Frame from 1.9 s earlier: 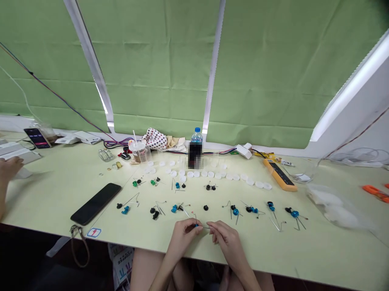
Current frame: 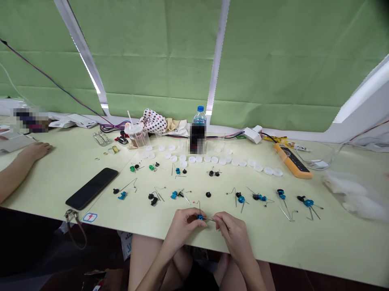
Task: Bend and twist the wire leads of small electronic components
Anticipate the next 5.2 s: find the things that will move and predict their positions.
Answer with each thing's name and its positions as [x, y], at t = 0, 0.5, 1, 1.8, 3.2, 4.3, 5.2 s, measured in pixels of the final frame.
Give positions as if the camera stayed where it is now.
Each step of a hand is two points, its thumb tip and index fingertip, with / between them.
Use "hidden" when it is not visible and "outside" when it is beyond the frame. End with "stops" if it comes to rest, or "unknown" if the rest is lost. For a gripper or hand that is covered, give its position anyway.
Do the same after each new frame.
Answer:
blue component with wire leads: [201, 217] [201, 217] [197, 214] [200, 216] [202, 217] [195, 209] [196, 209]
thin metal pin: [210, 219] [211, 221] [206, 215] [209, 218] [211, 219] [209, 211] [209, 211]
left hand: [206, 224]/[206, 219] [207, 224]/[208, 218] [204, 215]/[206, 218] [208, 225]/[208, 215] [206, 224]/[209, 215] [199, 214]/[198, 209] [201, 214]/[200, 208]
right hand: [217, 217]/[214, 225] [217, 215]/[213, 220] [219, 219]/[208, 215] [214, 217]/[211, 212] [218, 216]/[211, 210] [211, 198]/[211, 195] [212, 197]/[210, 201]

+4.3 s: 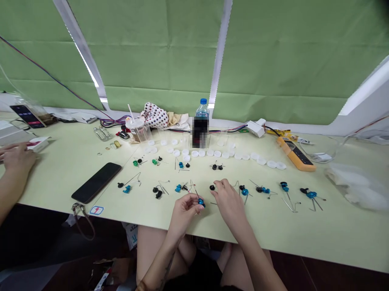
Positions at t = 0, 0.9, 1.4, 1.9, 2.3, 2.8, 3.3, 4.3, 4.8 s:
left hand: [204, 206]/[203, 202] [206, 206]/[205, 200] [207, 208]/[209, 202] [204, 204]/[206, 198] [205, 206]/[205, 200] [205, 206]/[206, 199] [205, 205]/[207, 199] [207, 209]/[209, 203] [201, 201]/[202, 193]
right hand: [215, 191]/[215, 188] [216, 190]/[214, 194] [213, 188]/[205, 183] [222, 200]/[219, 202] [229, 206]/[223, 209] [218, 208]/[212, 209] [223, 212]/[212, 207] [218, 210]/[212, 215] [219, 205]/[218, 208]

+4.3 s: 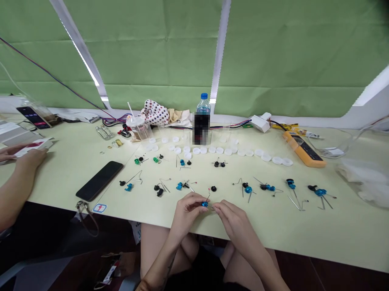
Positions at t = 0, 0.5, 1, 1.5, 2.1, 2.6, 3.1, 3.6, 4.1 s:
blue component with wire leads: [205, 204] [200, 197] [201, 198] [199, 198] stops
small round black component: [213, 188] [213, 188] [213, 188] [218, 188] [216, 190] [204, 199] stops
thin metal pin: [211, 207] [215, 200] hidden hidden hidden hidden hidden hidden hidden
left hand: [208, 208]/[210, 202] [201, 199]/[203, 191] [202, 202]/[203, 196] [199, 198]/[200, 195] [199, 200]/[198, 196] [196, 198]/[194, 194] stops
right hand: [219, 209]/[213, 214] [221, 204]/[220, 206] [215, 192]/[215, 189] [221, 191]/[217, 189] [218, 193]/[213, 190] [207, 203]/[205, 198] [208, 205]/[202, 200] stops

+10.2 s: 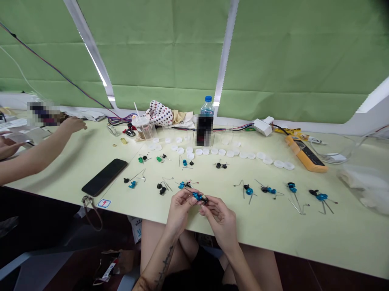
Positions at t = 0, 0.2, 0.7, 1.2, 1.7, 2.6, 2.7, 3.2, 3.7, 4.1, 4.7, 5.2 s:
right hand: [205, 208]/[205, 199] [206, 207]/[204, 200] [208, 207]/[203, 203] [208, 206]/[203, 210] [205, 208]/[205, 201] [206, 207]/[208, 199] [206, 207]/[208, 202] [207, 206]/[209, 196] [208, 204]/[207, 201] stops

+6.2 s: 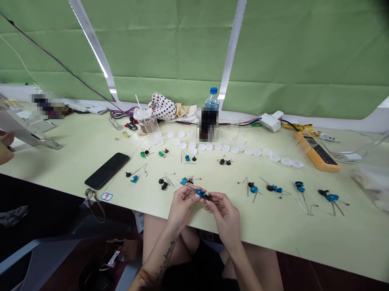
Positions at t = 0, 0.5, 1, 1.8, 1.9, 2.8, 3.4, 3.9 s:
right hand: [210, 202]/[209, 196] [209, 203]/[208, 198] [209, 203]/[208, 198] [211, 202]/[207, 197] [208, 203]/[208, 193] [217, 200]/[208, 197] stops

